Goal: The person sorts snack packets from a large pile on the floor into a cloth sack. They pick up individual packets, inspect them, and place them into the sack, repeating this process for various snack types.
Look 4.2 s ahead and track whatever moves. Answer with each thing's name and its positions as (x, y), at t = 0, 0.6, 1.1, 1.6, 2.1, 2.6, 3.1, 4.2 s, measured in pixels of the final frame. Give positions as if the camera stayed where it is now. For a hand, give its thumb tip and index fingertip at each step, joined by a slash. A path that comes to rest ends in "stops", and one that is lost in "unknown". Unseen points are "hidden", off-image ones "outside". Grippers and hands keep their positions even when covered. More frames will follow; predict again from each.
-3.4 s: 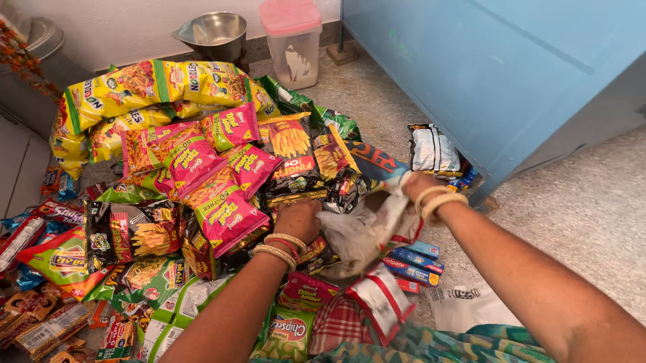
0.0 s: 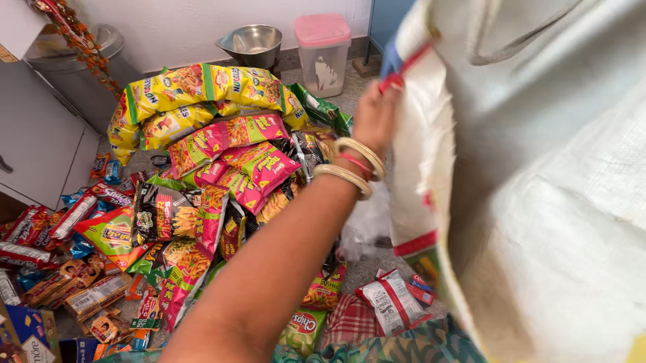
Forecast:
printed cloth sack: (525, 192) (355, 174) (288, 185) (296, 191) (305, 192) (322, 202) (310, 210) (312, 240)
left hand: (396, 88)/(398, 95) (200, 121)/(221, 122) (167, 175)/(187, 177) (177, 180)/(197, 180) (187, 187)/(193, 198) (260, 222)/(251, 205) (255, 243)/(236, 205) (257, 253)/(248, 219)

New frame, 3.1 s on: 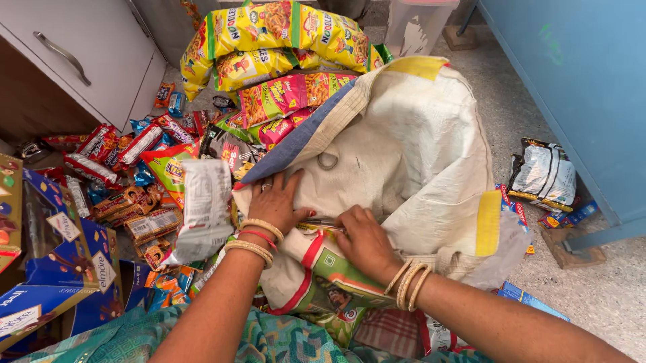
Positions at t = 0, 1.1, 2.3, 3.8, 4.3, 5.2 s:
printed cloth sack: (378, 192) (372, 224) (365, 239) stops
yellow box with red label: hidden (322, 261) (382, 144) (531, 216) (517, 190) (473, 112)
left hand: (311, 213)/(299, 168) (310, 223)/(307, 185) (332, 147)/(322, 137) (493, 213)/(483, 214) (485, 198)/(474, 192) (446, 129)/(434, 116)
right hand: (337, 236)/(338, 225) (324, 283)/(331, 270) (457, 113)/(434, 105) (549, 221)/(548, 213) (529, 197)/(529, 192) (474, 117)/(476, 121)

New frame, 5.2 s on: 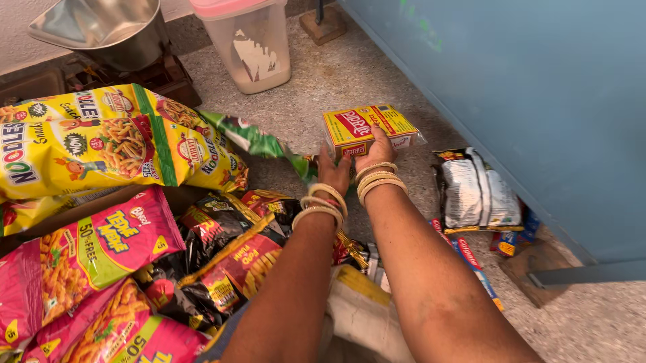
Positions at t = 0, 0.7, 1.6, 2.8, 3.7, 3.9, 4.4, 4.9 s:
printed cloth sack: (348, 318) (348, 318) (348, 318) (313, 322) (298, 300) (291, 300) (274, 307) (295, 289)
yellow box with red label: (370, 129) (355, 115) (362, 125) stops
strip of green snack packets: (262, 143) (273, 140) (246, 159) (251, 238) stops
left hand: (346, 157)/(325, 140) (355, 176)/(323, 152) (339, 191)/(338, 168) outside/(274, 335) outside outside/(81, 362) outside outside
right hand: (376, 125)/(381, 125) (348, 132)/(347, 130) (315, 138)/(314, 140) outside/(282, 339) outside outside outside outside

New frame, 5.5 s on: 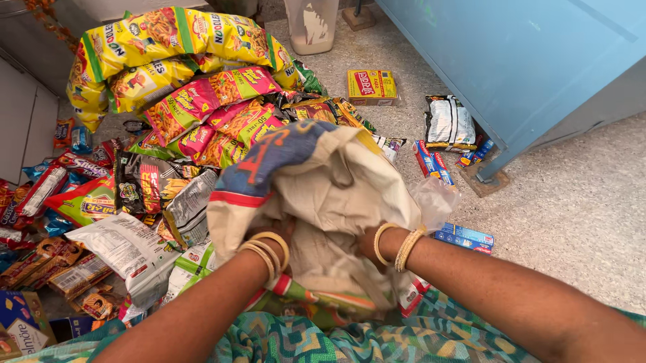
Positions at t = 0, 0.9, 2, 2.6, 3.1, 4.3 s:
printed cloth sack: (313, 222) (326, 242) (324, 257) (293, 193) stops
red and white snack packet: (412, 294) (412, 294) (412, 294) (407, 273) (384, 219) (386, 221)
clear plastic bag: (436, 202) (436, 202) (436, 202) (436, 202) (417, 179) (431, 166)
left hand: (285, 277)/(291, 218) (287, 262)/(294, 255) (307, 291)/(310, 268) (257, 158)/(260, 156) (260, 158)/(265, 158) (268, 161)/(272, 162)
right hand: (387, 269)/(366, 256) (364, 233)/(357, 233) (372, 212)/(379, 215) (404, 276)/(416, 250) (382, 222)/(388, 206) (402, 239)/(419, 223)

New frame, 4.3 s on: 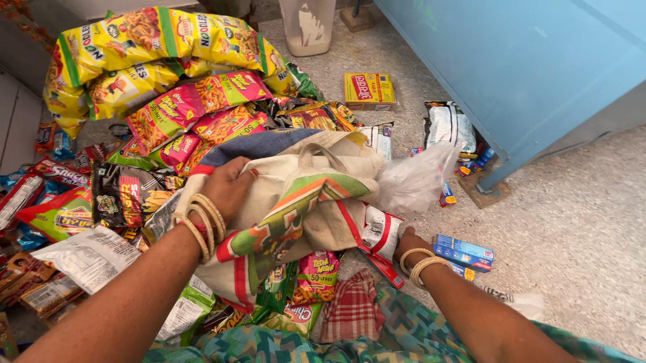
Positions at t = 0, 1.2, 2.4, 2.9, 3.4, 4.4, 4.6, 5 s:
printed cloth sack: (283, 207) (314, 250) (316, 271) (310, 256) (312, 242) (292, 246) (288, 252) (287, 257)
left hand: (254, 174)/(259, 174) (307, 273)/(311, 273) outside/(300, 351) (283, 299)/(268, 282) (293, 305)/(283, 285) (244, 251)/(201, 199) (238, 251)/(201, 203) (216, 244)/(189, 226)
right hand: (395, 250)/(414, 234) (348, 261)/(347, 259) (315, 339)/(318, 327) (300, 277)/(305, 264) (315, 268)/(319, 255) (302, 290)/(301, 284) (294, 257)/(299, 247) (313, 251)/(313, 235)

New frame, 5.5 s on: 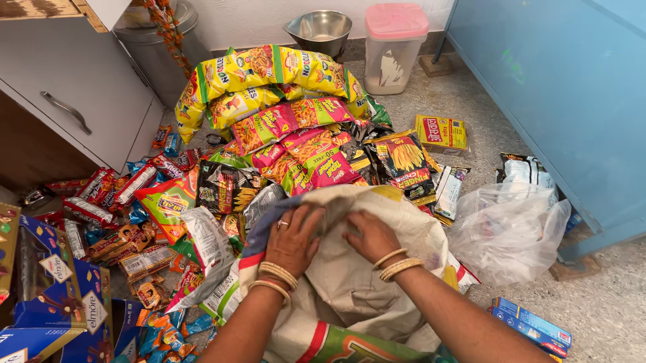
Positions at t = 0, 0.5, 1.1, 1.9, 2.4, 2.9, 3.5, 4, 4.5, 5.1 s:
printed cloth sack: (343, 277) (333, 268) (336, 278) (354, 278) (359, 278) (360, 286) (356, 272) (361, 275) (355, 271) (352, 268)
left hand: (316, 242)/(319, 210) (291, 214)/(277, 177) (287, 199)/(288, 202) (288, 210)/(294, 211) (291, 198)/(293, 189) (343, 204)/(320, 165) (293, 215)/(303, 203) (274, 211)/(273, 193) (257, 221)/(254, 218) (305, 255)/(301, 251)
right hand: (346, 237)/(348, 220) (353, 228)/(359, 186) (344, 218)/(354, 211) (380, 198)/(386, 206) (356, 215)/(358, 188) (343, 205)/(348, 196) (368, 199)/(379, 170) (318, 252)/(321, 203) (277, 318)/(273, 314) (287, 316)/(297, 290)

